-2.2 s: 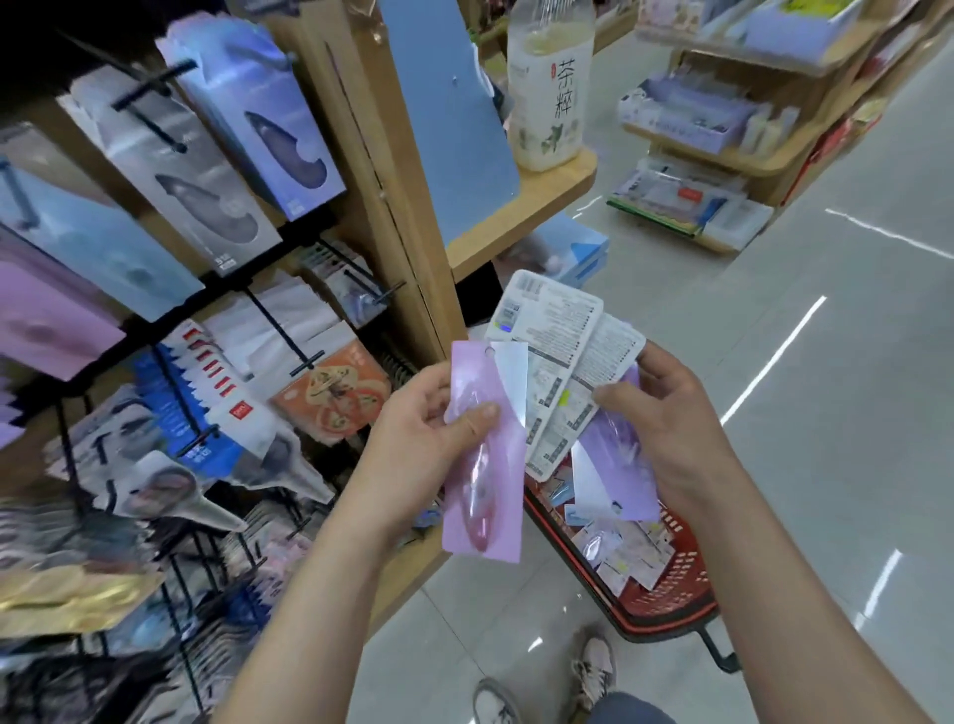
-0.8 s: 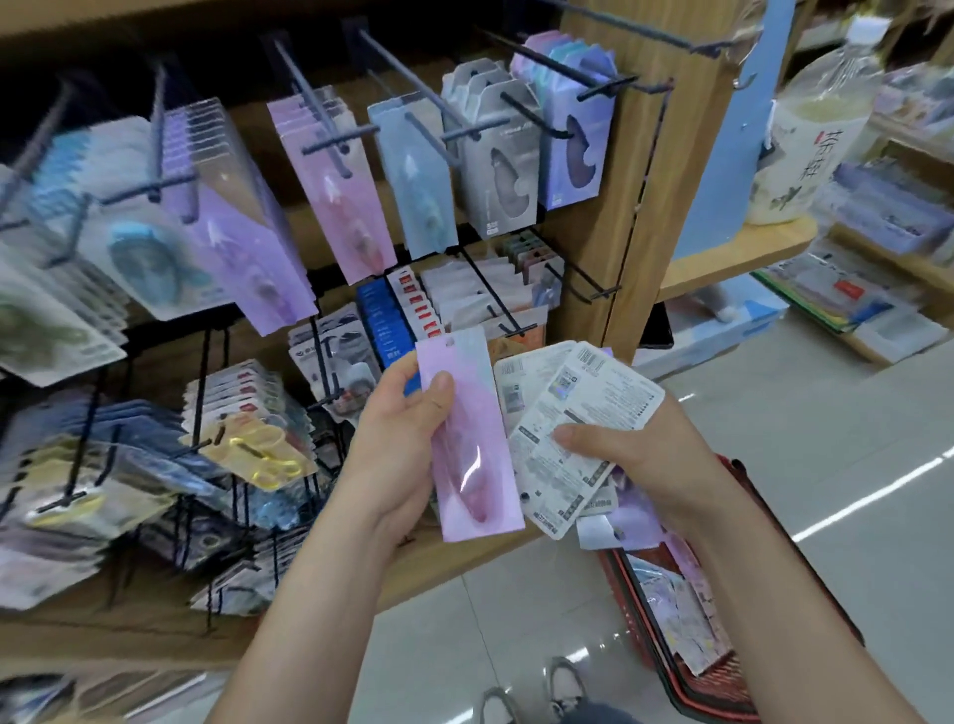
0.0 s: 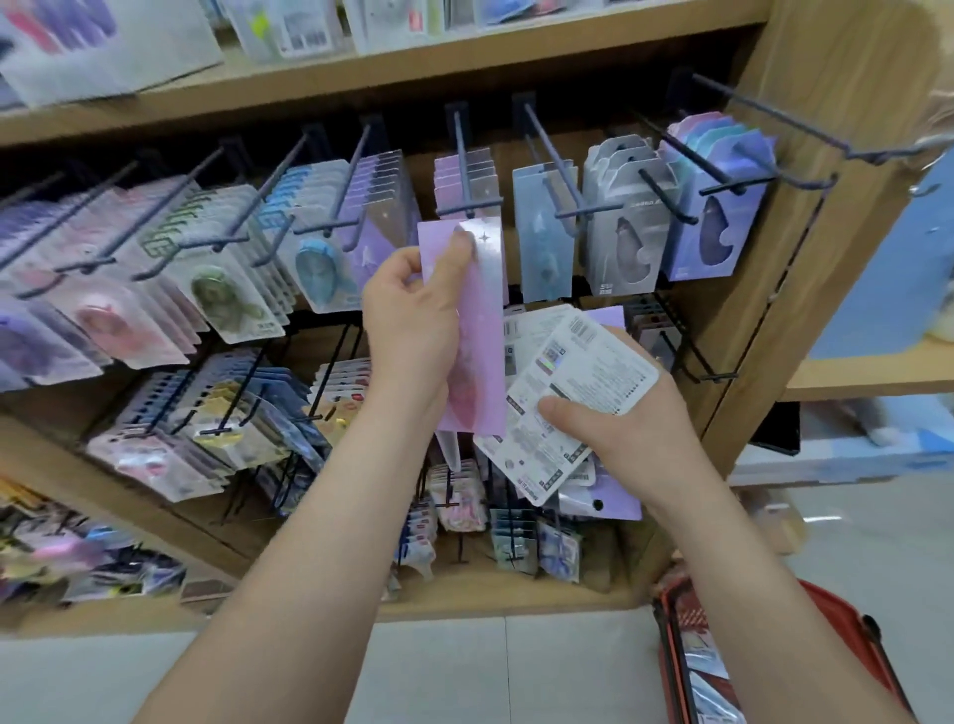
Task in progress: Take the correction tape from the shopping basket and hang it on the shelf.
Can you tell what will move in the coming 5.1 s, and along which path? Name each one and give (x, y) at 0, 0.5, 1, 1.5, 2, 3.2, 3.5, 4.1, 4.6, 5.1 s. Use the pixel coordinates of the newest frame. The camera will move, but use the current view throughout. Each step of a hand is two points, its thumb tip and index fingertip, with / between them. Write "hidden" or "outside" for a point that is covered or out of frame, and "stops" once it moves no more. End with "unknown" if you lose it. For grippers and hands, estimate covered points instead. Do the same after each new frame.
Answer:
slim pink correction tape pack: (468, 328) (475, 324) (463, 318) (474, 261) (476, 253) stops
slim purple correction tape pack: (608, 448) (607, 435) (579, 425) (595, 419) (583, 415) (600, 405) (587, 443) (470, 483) (260, 521) (289, 444)
blue Campus correction tape pack: (566, 403) (574, 400) (557, 392) (578, 376) (544, 371) (483, 348) (491, 375) (421, 417) (262, 442) (161, 469)
blue Campus correction tape pack: (531, 340) (535, 338) (519, 333) (543, 320) (521, 323) (522, 421) (535, 411) (369, 362) (314, 439) (208, 488)
left hand: (461, 235)/(458, 270) (472, 232)/(472, 247) (489, 344)/(434, 242) (490, 302)/(444, 233) (529, 388)/(521, 368) (468, 392)/(457, 389) (429, 404)/(444, 365) (426, 454)/(399, 404) (305, 477)/(259, 385) (192, 460)/(197, 435)
right hand: (541, 401)/(559, 348) (552, 397)/(569, 336) (533, 391)/(550, 338) (558, 371)/(579, 329) (566, 348)/(570, 318) (554, 402)/(570, 401) (564, 392)/(585, 408) (462, 417)/(480, 419) (329, 453)/(352, 457) (350, 397)/(402, 312)

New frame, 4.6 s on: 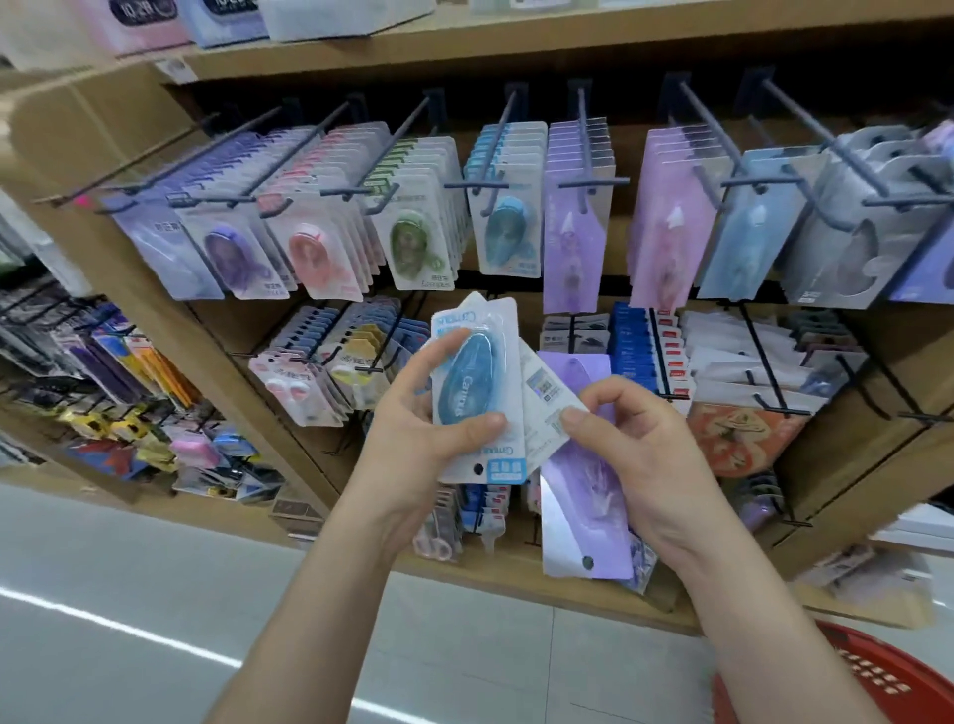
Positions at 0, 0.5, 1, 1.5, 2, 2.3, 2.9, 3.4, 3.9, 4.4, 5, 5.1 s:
slim purple correction tape pack: (583, 466) (508, 394) (401, 367) (520, 339) (549, 279) (552, 256) (555, 209) stops
blue Campus correction tape pack: (477, 388) (298, 382) (254, 369) (397, 319) (465, 298) (437, 286) (463, 303) (434, 299) (475, 309) (475, 263) stops
blue Campus correction tape pack: (540, 396) (423, 422) (405, 426) (502, 386) (534, 390) (507, 349) (541, 355) (538, 358) (570, 307) (542, 341) (508, 382) (510, 380)
left hand: (519, 431)/(475, 334) (407, 392)/(424, 369) (401, 368)/(409, 393) (515, 336)/(512, 343) (547, 343)/(552, 333) (491, 318)/(513, 304) (505, 334)/(486, 290) (476, 323)/(460, 283) (469, 333)/(473, 302) (485, 218)/(482, 208) (500, 207)/(498, 200) (492, 208)/(496, 195)
right hand: (559, 412)/(571, 421) (561, 361)/(628, 285) (521, 378)/(570, 356) (554, 394)/(569, 367) (563, 322)/(574, 307) (573, 301)/(575, 282) (514, 362)/(523, 302) (529, 364)/(552, 295) (553, 349)/(538, 340) (514, 342)/(503, 357) (499, 342)/(482, 382) (502, 344)/(482, 375)

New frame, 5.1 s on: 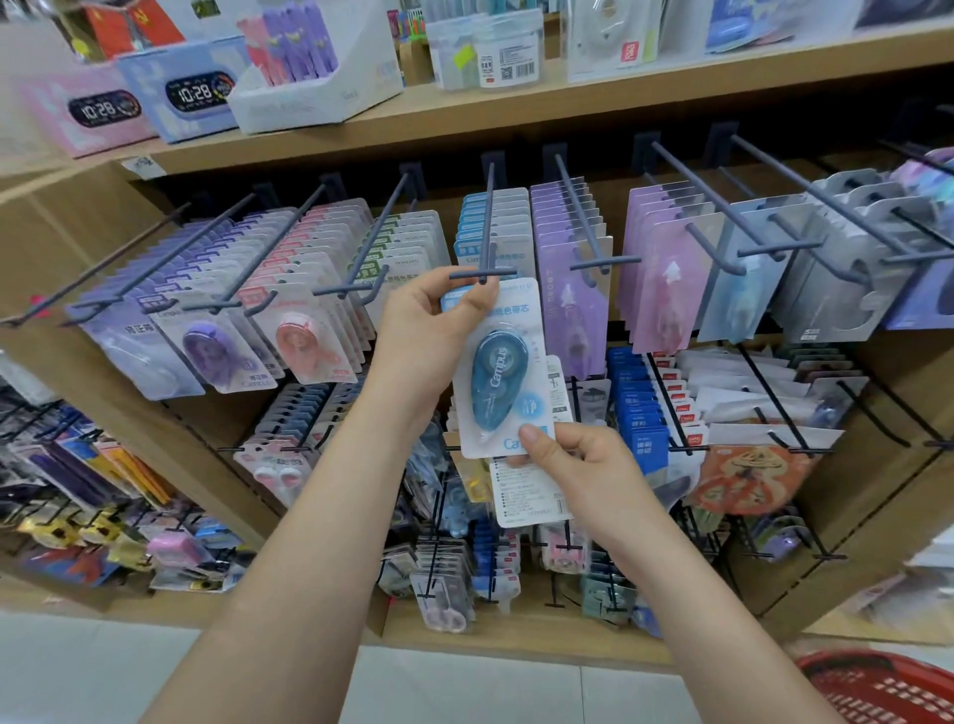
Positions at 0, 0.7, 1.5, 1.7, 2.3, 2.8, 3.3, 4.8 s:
blue Campus correction tape pack: (499, 369) (496, 299) (501, 272) (501, 272) (501, 272) (501, 272) (501, 272) hidden
blue Campus correction tape pack: (532, 463) (577, 403) (541, 400) (535, 406) (518, 371) (525, 371) (506, 365) (502, 293)
left hand: (494, 286)/(496, 273) (488, 320)/(473, 275) (505, 437)/(521, 423) (506, 436)/(513, 411) (473, 374)/(476, 365) (484, 313)/(487, 306) (481, 290)/(496, 294) (547, 466)/(565, 457)
right hand: (519, 424)/(501, 460) (574, 424)/(593, 350) (565, 404)/(557, 397) (564, 404)/(561, 389) (580, 384)/(576, 359) (552, 405)/(561, 411) (524, 406)/(527, 406) (741, 536)/(723, 519)

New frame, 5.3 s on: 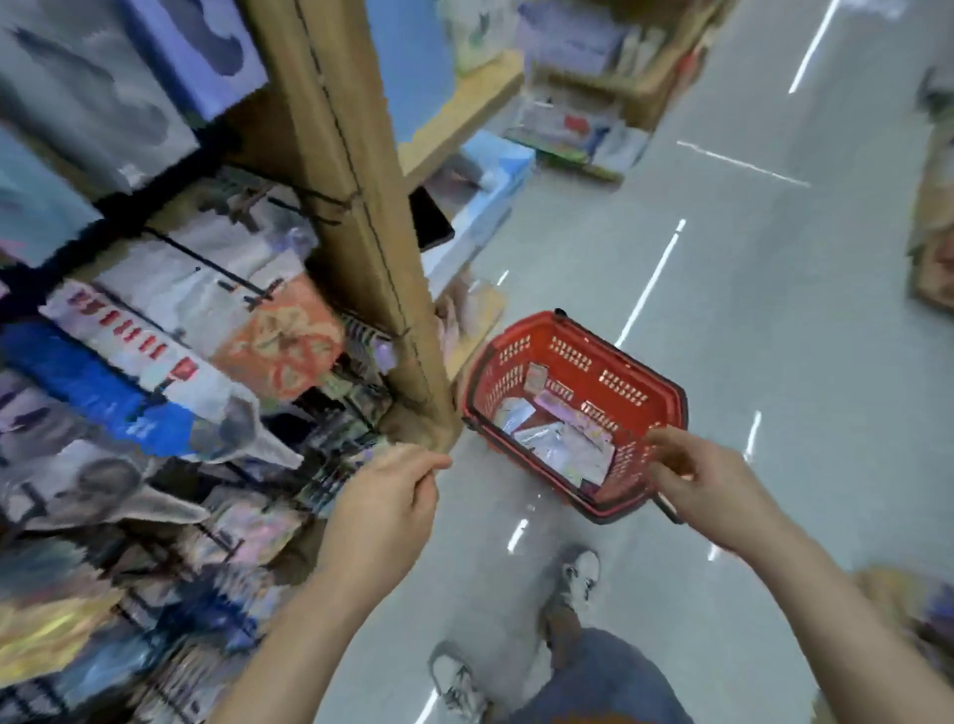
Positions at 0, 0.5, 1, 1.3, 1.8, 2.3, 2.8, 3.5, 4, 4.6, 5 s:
slim light blue correction tape pack: hidden (549, 428) (549, 428) (549, 428) (543, 419) (553, 380) (561, 336) (525, 368) (174, 659) (5, 266) (10, 221)
green Campus correction tape pack: hidden hidden (556, 424) (556, 424) (539, 430) (564, 376) (599, 315) (503, 381) (124, 645) (98, 359) (104, 228)
lavender Campus correction tape pack: hidden (552, 455) (552, 455) (552, 455) (545, 439) (576, 388) (616, 334) (606, 316) (302, 551) (222, 280) (252, 216)
lavender Campus correction tape pack: hidden hidden hidden hidden (581, 427) (598, 398) (641, 357) hidden hidden (256, 109) (258, 57)
pink Campus correction tape pack: hidden hidden hidden hidden (581, 421) (598, 378) hidden hidden hidden (146, 85) (175, 49)
left hand: (424, 479)/(445, 469) (575, 399)/(580, 396) (553, 442)/(538, 425) (560, 451)/(540, 428) (551, 432)/(537, 420) (574, 377)/(561, 377) (569, 329)/(561, 323) (519, 340)/(510, 342) (139, 590)/(84, 589) outside (9, 141)/outside
right hand: (647, 468)/(633, 446) (662, 427)/(663, 410) (575, 437)/(594, 420) (567, 448)/(586, 418) (579, 439)/(589, 424) (587, 381)/(582, 376) (615, 337)/(613, 328) (562, 338)/(543, 294) (277, 539)/(231, 456) (234, 305)/(180, 190) (254, 260)/(205, 150)

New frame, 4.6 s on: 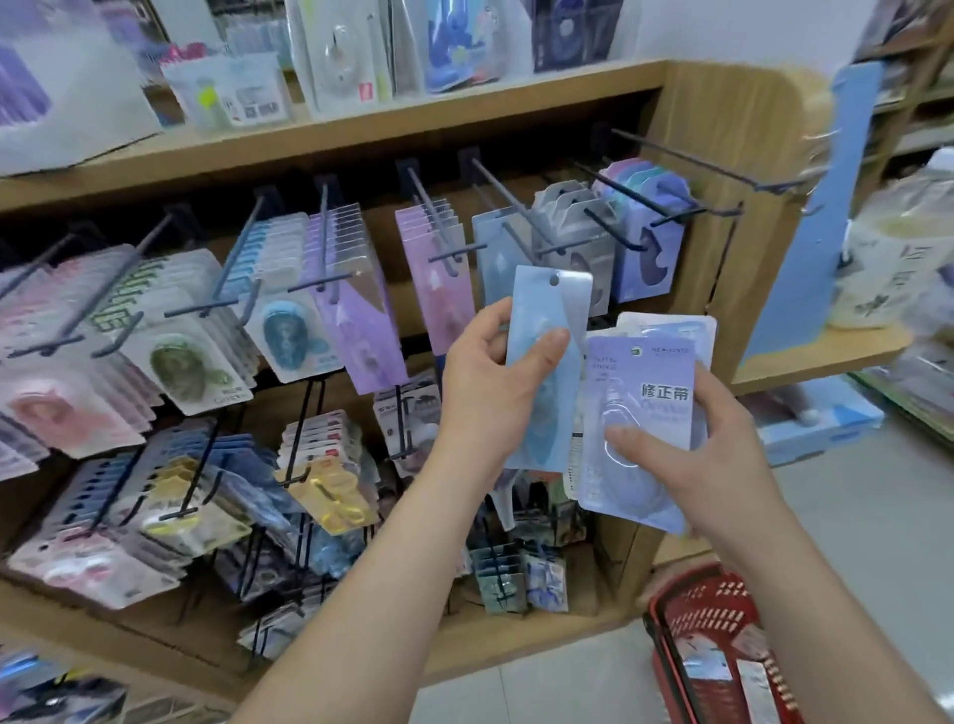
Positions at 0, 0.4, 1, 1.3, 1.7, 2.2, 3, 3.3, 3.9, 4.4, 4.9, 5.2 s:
slim light blue correction tape pack: (544, 367) (547, 351) (534, 346) (540, 350) (537, 338) (551, 345) (537, 328) (538, 320) (516, 289) stops
green Campus correction tape pack: (575, 433) (599, 384) (602, 372) (616, 370) (623, 368) (634, 362) (599, 384) (598, 382) (574, 365) (533, 368) (527, 397) (504, 425)
lavender Campus correction tape pack: (635, 427) (660, 398) (672, 380) (689, 376) (699, 369) (712, 367) (671, 386) (671, 383) (644, 381) (616, 392) (592, 386) (555, 380)
lavender Campus correction tape pack: (689, 351) (701, 321) (701, 307) (707, 301) (713, 300) (717, 299) (683, 317) (681, 314) (654, 314) hidden hidden hidden
pink Campus correction tape pack: (644, 322) (660, 304) (660, 292) (668, 294) (670, 293) (678, 292) (646, 304) (646, 306) hidden hidden hidden hidden
left hand: (560, 331)/(545, 304) (566, 314)/(553, 291) (548, 310)/(533, 287) (550, 312)/(532, 287) (542, 277)/(551, 254) (552, 263)/(546, 251) (516, 279)/(528, 260) (537, 337)/(552, 331) (599, 384)/(575, 349) (496, 400)/(504, 386) (540, 441)/(553, 416) (515, 418)/(474, 365)
right hand: (607, 428)/(625, 367) (625, 408)/(642, 350) (633, 400)/(655, 340) (636, 405)/(662, 339) (657, 398)/(667, 334) (653, 404)/(679, 333) (630, 417)/(640, 352) (625, 411)/(642, 351) (618, 399)/(619, 347) (600, 381)/(594, 353) (555, 392)/(558, 357) (524, 409)/(517, 363)

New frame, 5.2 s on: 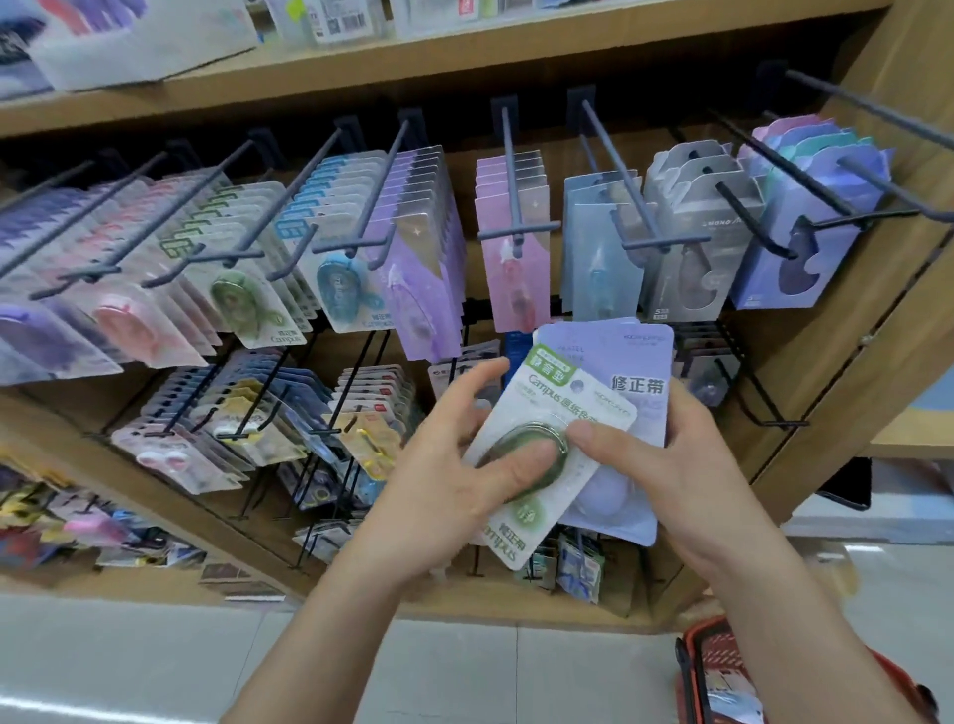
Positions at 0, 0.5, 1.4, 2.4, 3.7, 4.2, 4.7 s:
green Campus correction tape pack: (540, 452) (388, 489) (156, 364) (205, 305) stops
lavender Campus correction tape pack: (611, 422) (445, 434) (218, 426) (213, 418) (27, 464) outside outside
lavender Campus correction tape pack: hidden hidden hidden (183, 376) (90, 442) (69, 519) outside
pink Campus correction tape pack: hidden hidden hidden hidden (137, 455) (123, 398) (62, 460)
left hand: (554, 447)/(523, 366) (392, 509)/(382, 456) (146, 323)/(106, 268) (175, 351)/(180, 315) (31, 409)/(90, 403) (28, 517)/(73, 508) (7, 482)/outside
right hand: (568, 438)/(576, 375) (407, 436)/(407, 395) (179, 412)/(202, 376) (179, 403)/(226, 366) (114, 473)/(133, 384) (131, 406)/(101, 392) (50, 471)/(82, 397)

